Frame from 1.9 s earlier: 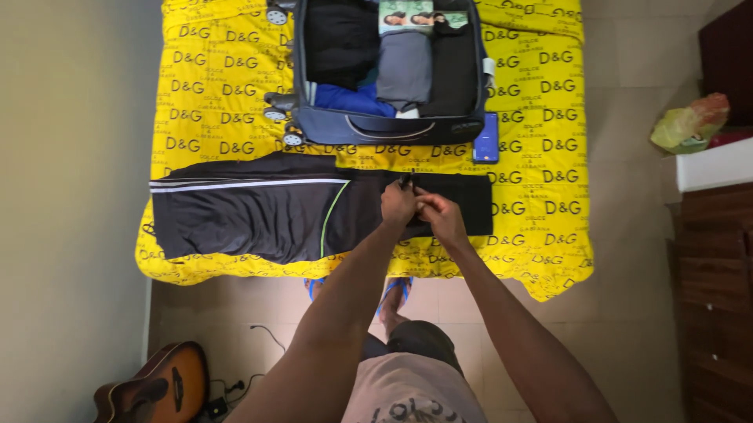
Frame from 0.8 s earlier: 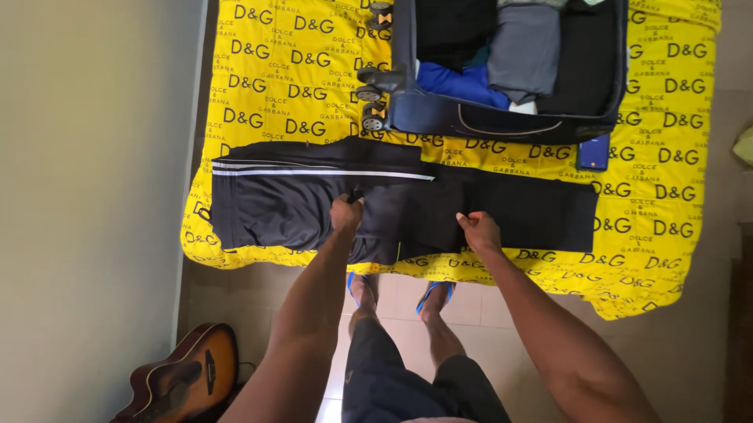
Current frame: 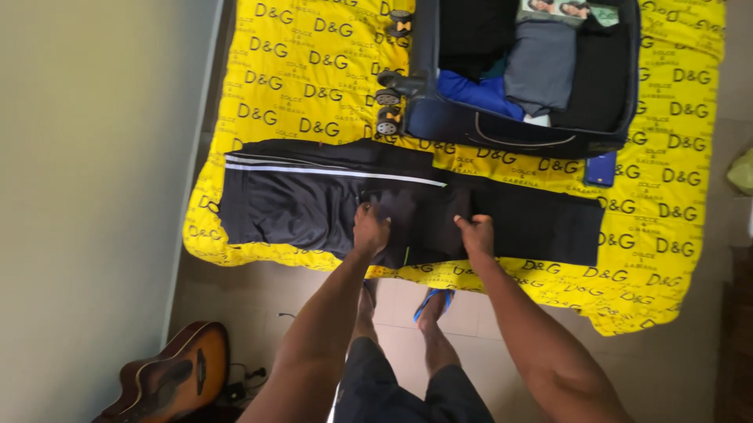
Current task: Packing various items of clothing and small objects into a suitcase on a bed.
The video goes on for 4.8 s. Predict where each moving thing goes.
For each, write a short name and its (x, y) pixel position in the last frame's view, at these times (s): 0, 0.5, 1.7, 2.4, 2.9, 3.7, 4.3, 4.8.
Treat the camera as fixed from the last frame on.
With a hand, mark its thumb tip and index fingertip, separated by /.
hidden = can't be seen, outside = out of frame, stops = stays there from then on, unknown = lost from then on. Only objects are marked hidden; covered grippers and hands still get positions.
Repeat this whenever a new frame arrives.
black track pants with white stripes and green trim: (355, 209) (364, 209) (284, 216) (324, 207) (353, 206) (319, 209) stops
left hand: (389, 220)/(378, 205) (396, 226)/(385, 208) (228, 195)/(226, 191) (252, 185)/(252, 188) (339, 198)/(327, 188) (299, 193)/(303, 192) (295, 249)/(280, 245) (293, 267)/(297, 265)
right hand: (457, 217)/(471, 218) (473, 205)/(481, 213) (323, 221)/(336, 208) (369, 199)/(387, 193) (380, 195)/(396, 189) (304, 273)/(303, 260) (333, 221)/(348, 217) (299, 227)/(280, 206)

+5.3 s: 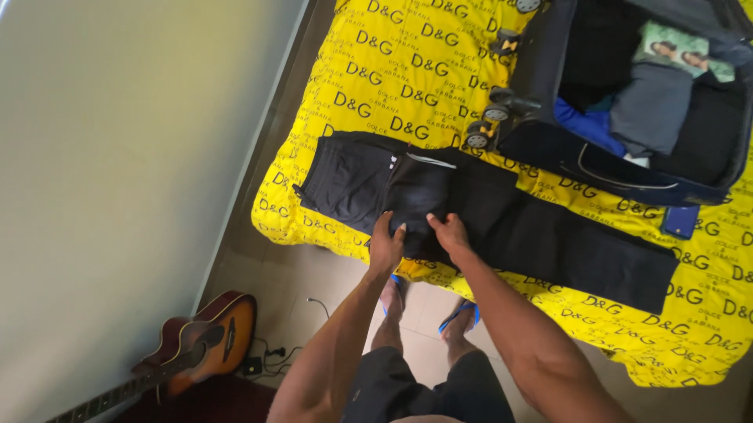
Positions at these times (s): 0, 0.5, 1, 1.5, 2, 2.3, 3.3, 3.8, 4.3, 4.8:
black track pants with white stripes and green trim: (418, 202) (421, 173) (531, 173) (651, 196) (731, 208) (729, 201) (693, 109) (684, 99) (660, 90) (668, 91)
left hand: (400, 225)/(389, 212) (400, 182)/(419, 186) (459, 163)/(492, 150) (579, 181)/(627, 168) (611, 143)/(638, 154) (715, 164)/(685, 167) (735, 62)/(728, 17) (673, 87)/(676, 55) (674, 92)/(670, 54) (659, 68)/(650, 28)
right hand: (430, 217)/(443, 220) (428, 199)/(438, 190) (546, 244)/(577, 224) (751, 248)/(683, 223) outside outside (731, 102)/(690, 123) (705, 102)/(717, 74) (682, 103)/(679, 75) (686, 108)/(693, 68)

